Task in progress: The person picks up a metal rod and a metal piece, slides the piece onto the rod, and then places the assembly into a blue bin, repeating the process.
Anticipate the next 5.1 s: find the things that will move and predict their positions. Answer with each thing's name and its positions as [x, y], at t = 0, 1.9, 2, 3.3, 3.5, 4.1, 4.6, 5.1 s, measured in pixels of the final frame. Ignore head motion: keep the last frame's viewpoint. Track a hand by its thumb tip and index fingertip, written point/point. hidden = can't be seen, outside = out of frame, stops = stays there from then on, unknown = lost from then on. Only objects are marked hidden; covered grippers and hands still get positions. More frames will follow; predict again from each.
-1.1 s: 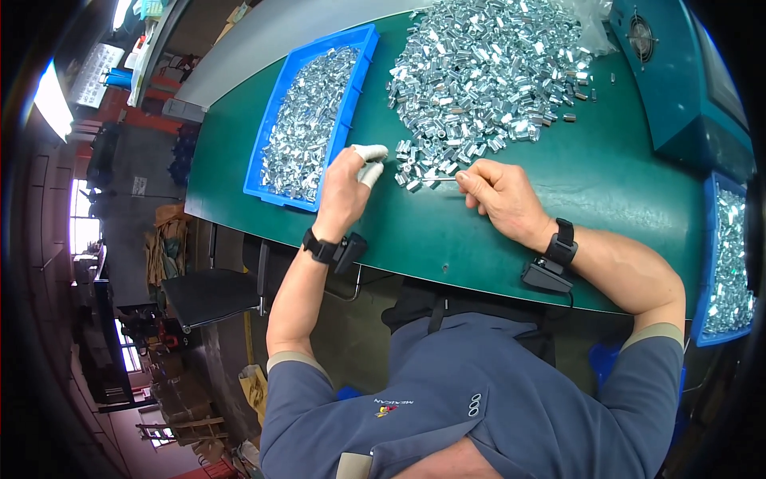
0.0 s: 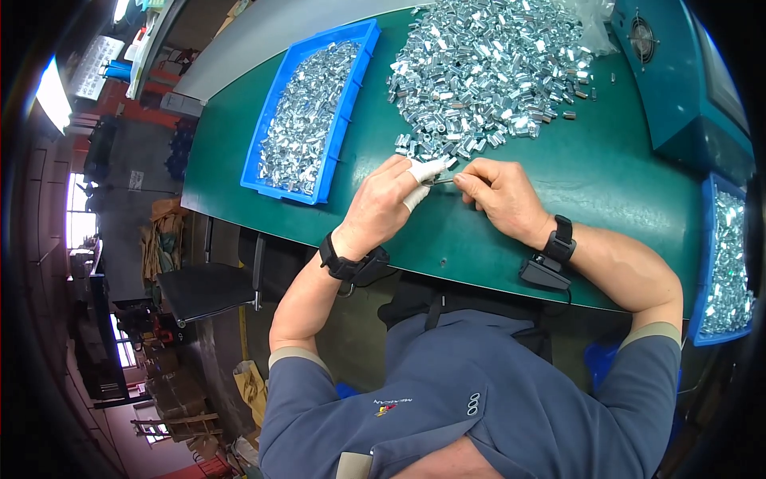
small silver metal sleeve: [427, 182] [419, 195] [412, 190] hidden hidden hidden hidden hidden
small silver metal sleeve: hidden hidden hidden [416, 180] [418, 183] [439, 186] hidden hidden
left hand: [426, 192]/[440, 165] [417, 198]/[417, 184] [409, 195]/[408, 182] [417, 188]/[416, 175] [419, 191]/[419, 178] [443, 192]/[439, 182] [337, 141]/[331, 130] [404, 142]/[401, 131]

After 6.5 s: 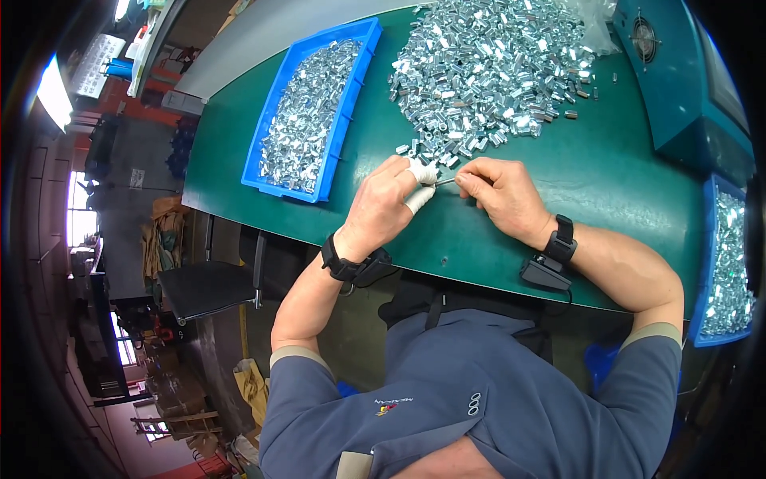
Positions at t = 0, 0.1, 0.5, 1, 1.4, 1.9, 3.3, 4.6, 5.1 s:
thin metal rod: [446, 181] [446, 185] [445, 193] [450, 199] [442, 199] [440, 187] [446, 192] [450, 191] [451, 202]
small silver metal sleeve: [429, 186] [430, 189] [434, 196] [438, 203] [429, 204] hidden hidden hidden hidden
small silver metal sleeve: hidden hidden hidden hidden hidden hidden [400, 201] [423, 196] [436, 205]
left hand: [427, 191]/[430, 179] [429, 195]/[432, 183] [438, 205]/[435, 191] [443, 209]/[438, 200] [434, 209]/[429, 199] [321, 138]/[313, 125] [397, 208]/[400, 195] [426, 206]/[426, 188] [443, 212]/[441, 196]
right hand: [460, 176]/[458, 181] [459, 179]/[460, 187] [453, 188]/[458, 203] [454, 188]/[468, 205] [452, 192]/[460, 203] [457, 176]/[462, 191] [464, 183]/[468, 195] [462, 194]/[459, 193] [458, 189]/[473, 213]

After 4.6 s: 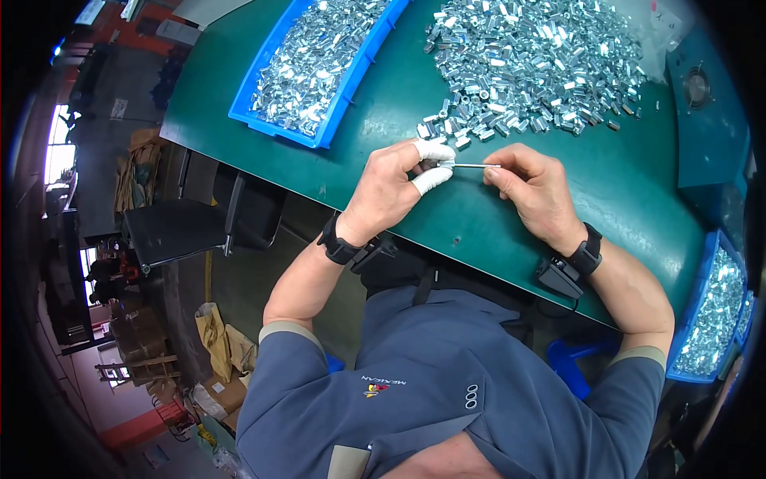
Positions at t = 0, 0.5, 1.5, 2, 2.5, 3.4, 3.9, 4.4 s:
small silver metal sleeve: [444, 164] [458, 177] hidden hidden hidden hidden hidden hidden
small silver metal sleeve: hidden hidden hidden [409, 143] [431, 158] [457, 164] [454, 168] hidden
left hand: [446, 175]/[450, 156] [464, 186]/[465, 169] [395, 132]/[400, 107] [407, 155]/[413, 131] [434, 170]/[431, 154] [461, 174]/[459, 159] [456, 175]/[453, 163] [391, 128]/[385, 116]
right hand: [489, 172]/[485, 169] [488, 166]/[495, 195] [492, 156]/[489, 176] [490, 158]/[488, 176] [485, 166]/[484, 175] [485, 165]/[487, 187] [483, 168]/[483, 179] [493, 152]/[494, 184]

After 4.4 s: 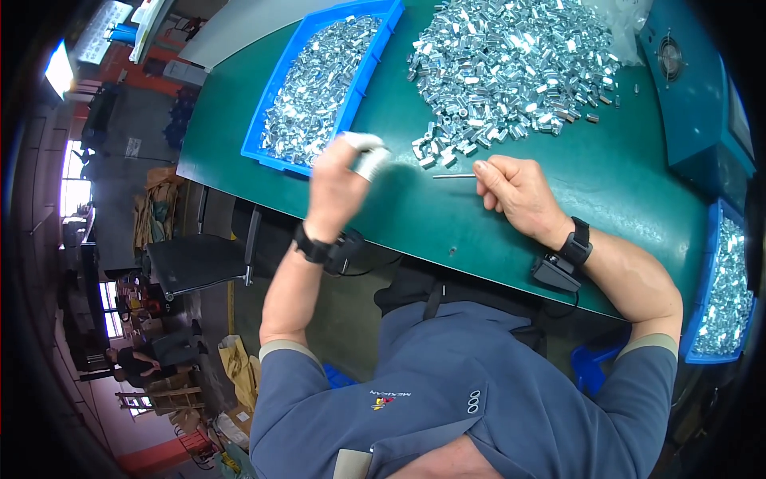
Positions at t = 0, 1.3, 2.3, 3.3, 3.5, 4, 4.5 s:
thin metal rod: [456, 176] [454, 177] [463, 188] [456, 169] [443, 172] [433, 175] [457, 175]
small silver metal sleeve: hidden [411, 176] [449, 190] hidden hidden hidden hidden
left hand: [385, 153]/[379, 143] [421, 185]/[414, 171] [453, 197]/[451, 183] [408, 160]/[411, 146] [395, 164]/[402, 150] [389, 176]/[389, 158] [428, 179]/[421, 169]
right hand: [480, 164]/[486, 195] [475, 170]/[480, 194] [473, 180]/[477, 199] [474, 159]/[472, 178] [463, 161]/[466, 183] [455, 166]/[459, 184] [478, 169]/[477, 186]

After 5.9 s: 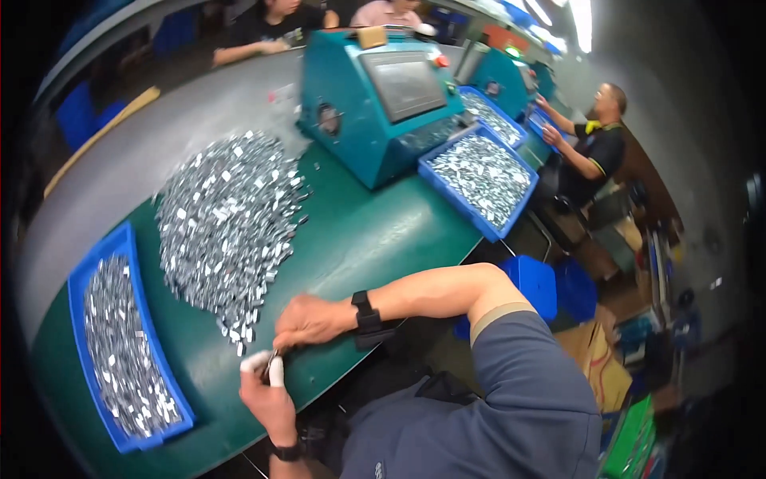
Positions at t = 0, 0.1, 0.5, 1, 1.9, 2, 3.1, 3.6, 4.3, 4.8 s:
thin metal rod: [274, 354] [278, 351] [269, 348] hidden hidden hidden [265, 330] [270, 329] [278, 339] [280, 342]
small silver metal sleeve: hidden hidden hidden hidden hidden hidden [252, 347] [260, 345] [275, 345] [273, 352]
left hand: [275, 359]/[267, 356] [279, 359]/[270, 354] [264, 361]/[257, 354] [254, 365]/[247, 358] [168, 377]/[157, 373] [157, 375]/[143, 369] [250, 350]/[242, 343] [263, 352]/[253, 340] [275, 353]/[265, 341] [280, 353]/[270, 344]
right hand: [277, 345]/[290, 346] [281, 344]/[293, 343] [277, 347]/[278, 345] [270, 347]/[279, 348] [274, 313]/[279, 320] [273, 312]/[278, 319] [273, 313]/[276, 319] [275, 315]/[283, 323] [278, 329]/[287, 332] [279, 330]/[296, 332]

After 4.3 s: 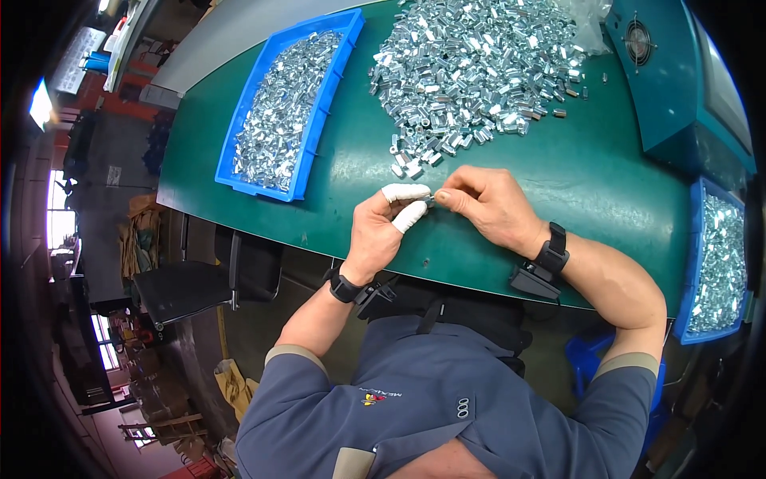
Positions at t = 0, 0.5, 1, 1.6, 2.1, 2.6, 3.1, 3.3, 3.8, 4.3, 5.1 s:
thin metal rod: [434, 199] [434, 203] [432, 185] [428, 180] [425, 184] [435, 194] [429, 183] [432, 181] [428, 175] [436, 185] [431, 177]
small silver metal sleeve: hidden hidden hidden [393, 180] [398, 187] [424, 195] hidden hidden hidden hidden hidden
small silver metal sleeve: hidden hidden hidden hidden hidden hidden hidden hidden [398, 173] [423, 186] hidden
left hand: [421, 208]/[423, 190] [426, 212]/[425, 197] [306, 151]/[297, 135] [390, 193]/[388, 175] [401, 197]/[399, 186] [428, 203]/[425, 193] [360, 173]/[356, 163] [337, 147]/[333, 124] [390, 179]/[387, 167] [418, 192]/[416, 177] [318, 131]/[311, 114]
right hand: [442, 190]/[449, 200] [443, 192]/[458, 208] [452, 169]/[460, 196] [449, 173]/[453, 189] [447, 180]/[453, 191] [443, 185]/[457, 203] [450, 170]/[456, 194] [452, 169]/[457, 194] [452, 171]/[453, 184] [446, 182]/[447, 188] [453, 164]/[457, 192]

